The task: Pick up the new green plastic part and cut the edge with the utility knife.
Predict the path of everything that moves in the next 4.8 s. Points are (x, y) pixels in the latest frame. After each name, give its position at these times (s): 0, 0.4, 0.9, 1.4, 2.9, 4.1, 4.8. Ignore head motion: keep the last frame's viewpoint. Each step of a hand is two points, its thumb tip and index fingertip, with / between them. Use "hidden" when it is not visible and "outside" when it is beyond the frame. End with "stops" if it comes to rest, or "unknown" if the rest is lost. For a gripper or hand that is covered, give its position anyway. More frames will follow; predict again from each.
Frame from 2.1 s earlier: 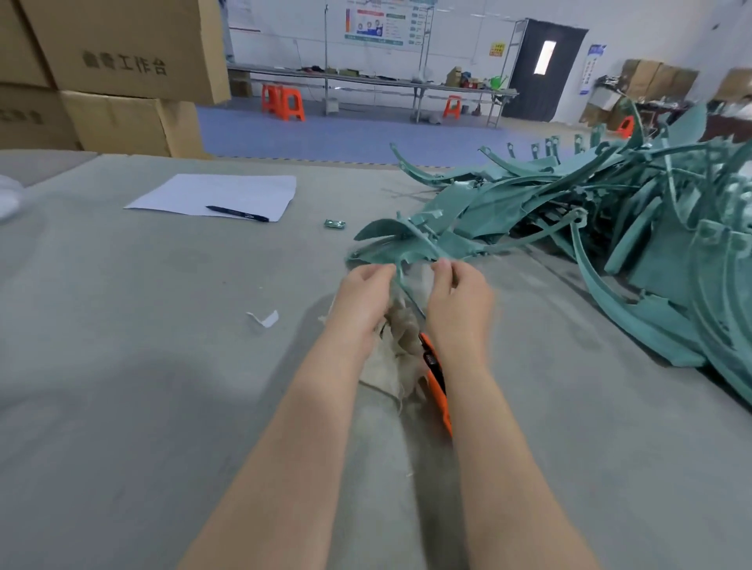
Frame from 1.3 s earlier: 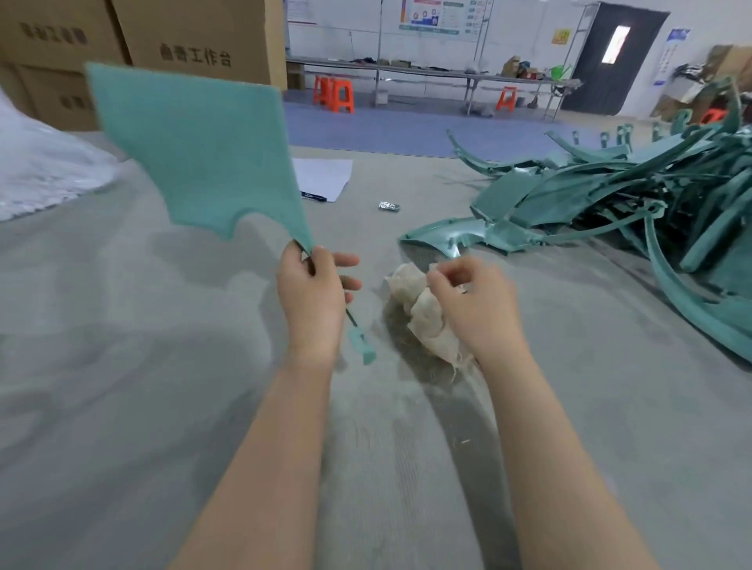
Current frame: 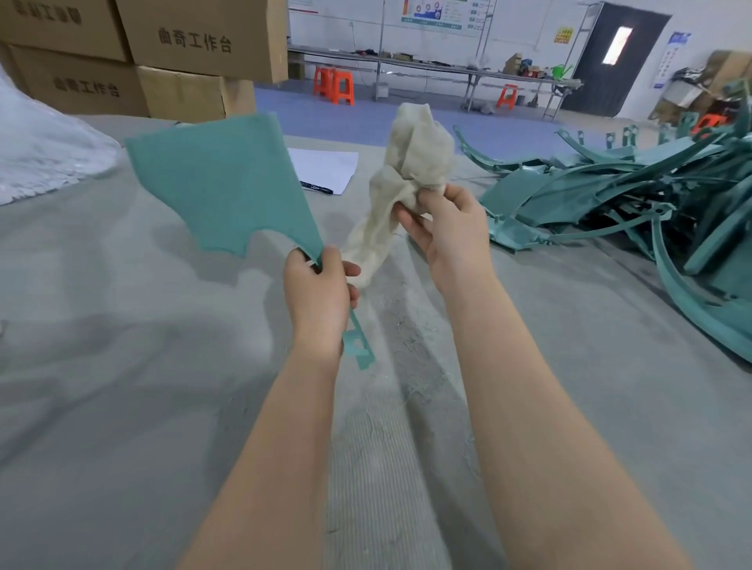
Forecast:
green curved plastic part: (259, 202) (284, 186) (354, 228) (421, 235) (379, 262) stops
beige cloth rag: (405, 182) (355, 234) (355, 267) stops
orange utility knife: (502, 354) (502, 354) (491, 343) (519, 309) (477, 271) (478, 272) (447, 278)
left hand: (327, 250)/(333, 256) (340, 250)/(348, 245) (381, 280)/(394, 283) (409, 299)/(421, 308) (390, 264)/(391, 257) (379, 267)/(387, 260) (382, 266)/(390, 253)
right hand: (418, 194)/(422, 191) (372, 238)/(367, 231) (469, 331)/(488, 322) (499, 243)/(501, 258) (465, 243)/(460, 284) (469, 235)/(466, 283) (420, 256)/(442, 300)

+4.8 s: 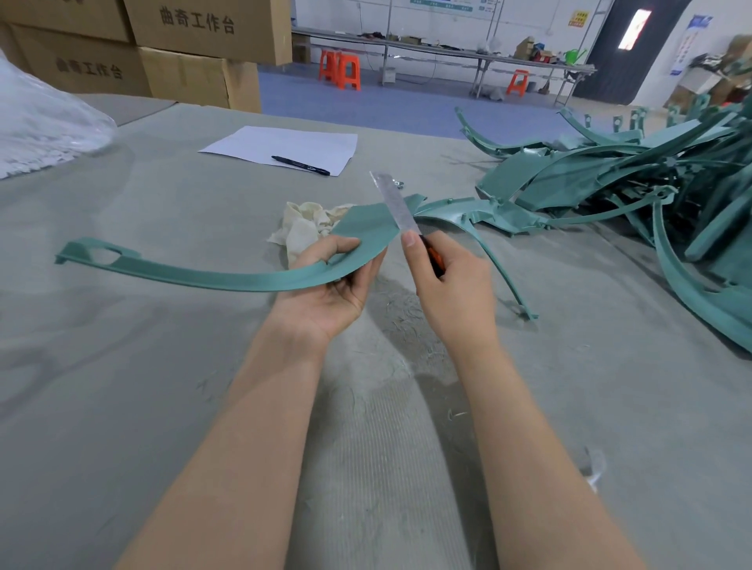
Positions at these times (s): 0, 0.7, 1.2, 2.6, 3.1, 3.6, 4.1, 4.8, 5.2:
green curved plastic part: (362, 240) (347, 245) (328, 231) (356, 241) (355, 239) (341, 233) (359, 232) (363, 235) (356, 236)
orange utility knife: (429, 251) (396, 262) (358, 275) (407, 258) (403, 260) (421, 248) (458, 231) (450, 244) (432, 251)
left hand: (368, 242)/(377, 229) (353, 242)/(351, 238) (334, 236)/(339, 222) (362, 241)/(363, 235) (356, 241)/(357, 236) (349, 233)/(350, 221) (362, 233)/(367, 218) (367, 236)/(370, 227) (363, 238)/(365, 230)
right hand: (407, 232)/(429, 277) (373, 244)/(398, 285) (331, 261)/(343, 295) (382, 238)/(394, 273) (377, 240)/(384, 272) (398, 223)/(401, 259) (438, 231)/(449, 201) (425, 231)/(443, 257) (402, 242)/(425, 264)

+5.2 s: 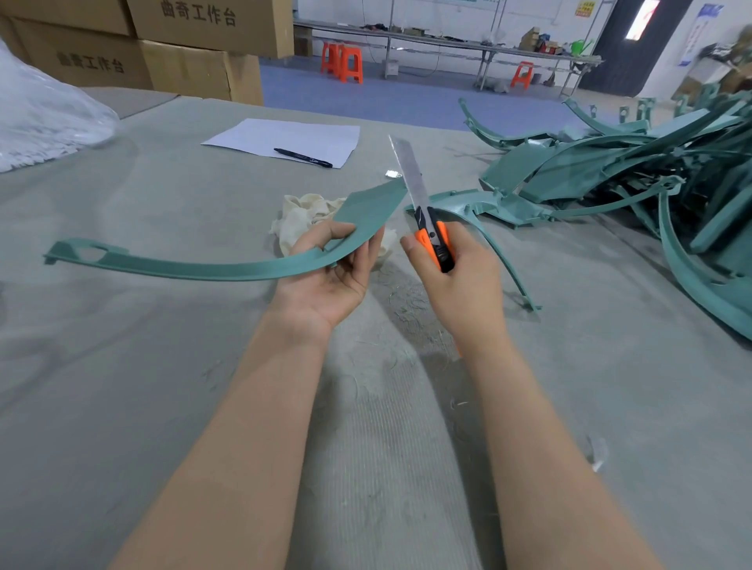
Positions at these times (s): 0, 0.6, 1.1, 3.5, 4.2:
green curved plastic part: (358, 226) (348, 224) (335, 216) (312, 217) (366, 232)
orange utility knife: (435, 241) (401, 250) (362, 269) (353, 288) (436, 259)
left hand: (366, 228)/(367, 220) (351, 228)/(352, 218) (324, 224)/(336, 212) (312, 260)/(316, 241) (379, 211)/(402, 212)
right hand: (404, 233)/(428, 255) (371, 254)/(393, 266) (333, 277)/(367, 287) (315, 284)/(361, 311) (400, 230)/(408, 241)

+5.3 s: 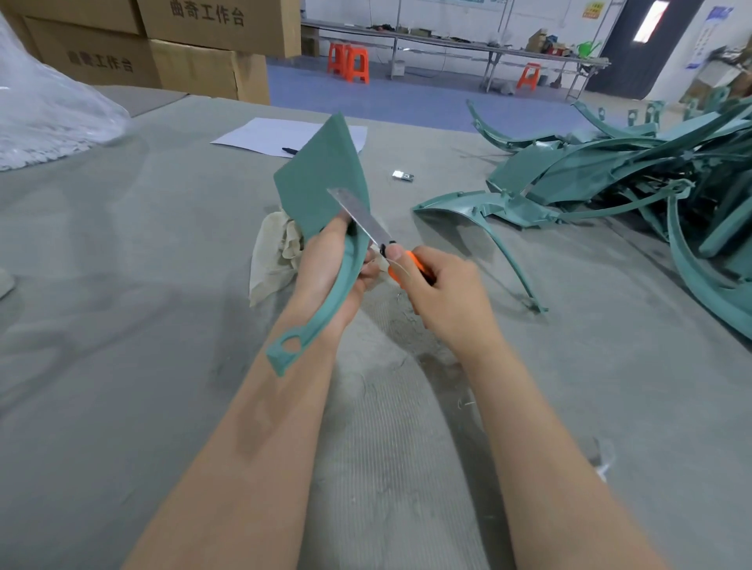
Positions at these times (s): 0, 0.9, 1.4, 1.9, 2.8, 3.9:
green curved plastic part: (335, 206) (305, 194) (296, 195) (288, 195) (279, 201) (280, 202)
orange utility knife: (402, 262) (384, 273) (373, 279) (365, 281) (365, 290) (321, 333)
left hand: (360, 212)/(353, 231) (327, 223)/(322, 234) unknown
right hand: (390, 243)/(415, 288) (362, 257)/(383, 301) (347, 264)/(378, 308) (341, 267)/(375, 308) (341, 274)/(371, 315) (283, 330)/(336, 354)

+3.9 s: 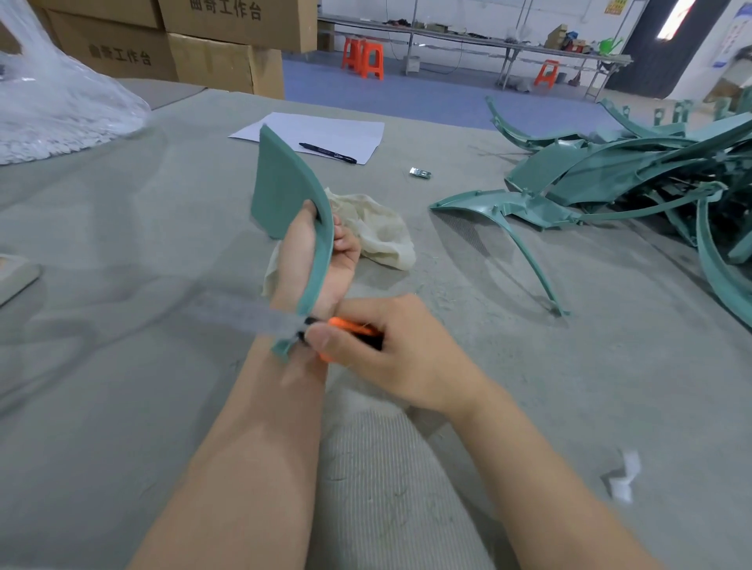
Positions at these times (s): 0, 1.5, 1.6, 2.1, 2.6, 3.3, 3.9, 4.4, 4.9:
green curved plastic part: (301, 197) (417, 223) (423, 211) (414, 213) (406, 217) (408, 204) (394, 213) (379, 206) (384, 209)
orange utility knife: (343, 331) (466, 249) (447, 262) (474, 249) (458, 256) (440, 262) (448, 259) (398, 289) (440, 262)
left hand: (322, 196)/(333, 206) (413, 238)/(407, 251) (405, 235)/(403, 245) (407, 231)/(403, 243) (404, 230)/(403, 242) (399, 226)/(395, 236) (402, 221)/(400, 231) (384, 212)/(388, 226) (392, 215)/(390, 229)
right hand: (306, 327)/(356, 353) (454, 231)/(461, 276) (428, 245)/(444, 284) (463, 227)/(473, 278) (439, 239)/(446, 283) (418, 246)/(443, 293) (427, 241)/(447, 288) (366, 279)/(387, 316) (420, 245)/(442, 291)

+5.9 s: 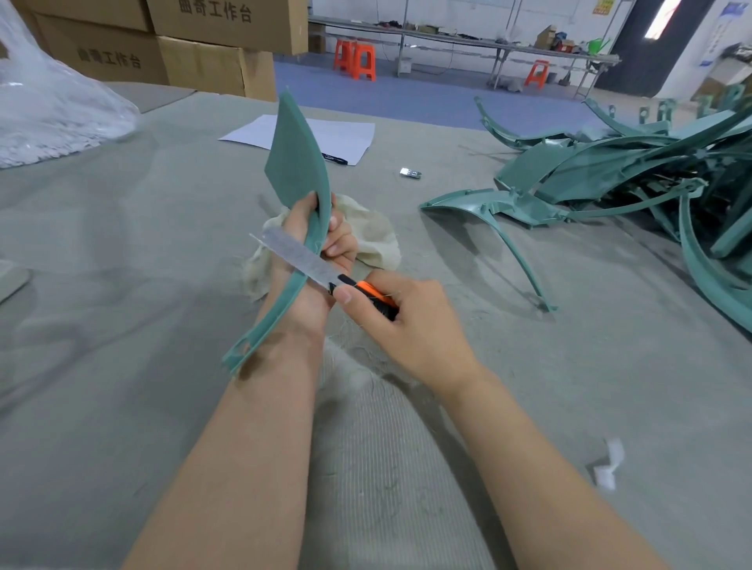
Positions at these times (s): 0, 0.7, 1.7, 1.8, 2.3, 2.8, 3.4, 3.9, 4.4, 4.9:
green curved plastic part: (309, 182) (298, 190) (322, 193) (357, 196) (427, 227) (438, 199) (412, 216) (416, 220) (412, 220) (393, 219)
orange utility knife: (369, 295) (373, 299) (383, 285) (447, 245) (539, 257) (498, 281) (511, 249) (524, 236) (522, 235) (440, 255)
left hand: (326, 192)/(334, 202) (319, 199)/(326, 208) (337, 208)/(338, 213) (363, 210)/(356, 219) (421, 206)/(441, 229) (475, 210)/(476, 223) (397, 214)/(403, 210) (410, 226)/(411, 219) (408, 227)/(419, 217) (389, 219)/(404, 209)
right hand: (333, 289)/(374, 320) (339, 291)/(380, 324) (354, 273)/(378, 309) (437, 221)/(436, 266) (508, 232)/(517, 228) (475, 245)/(478, 250) (530, 207)/(493, 247) (537, 204)/(505, 248) (535, 203)/(507, 245) (423, 236)/(426, 270)

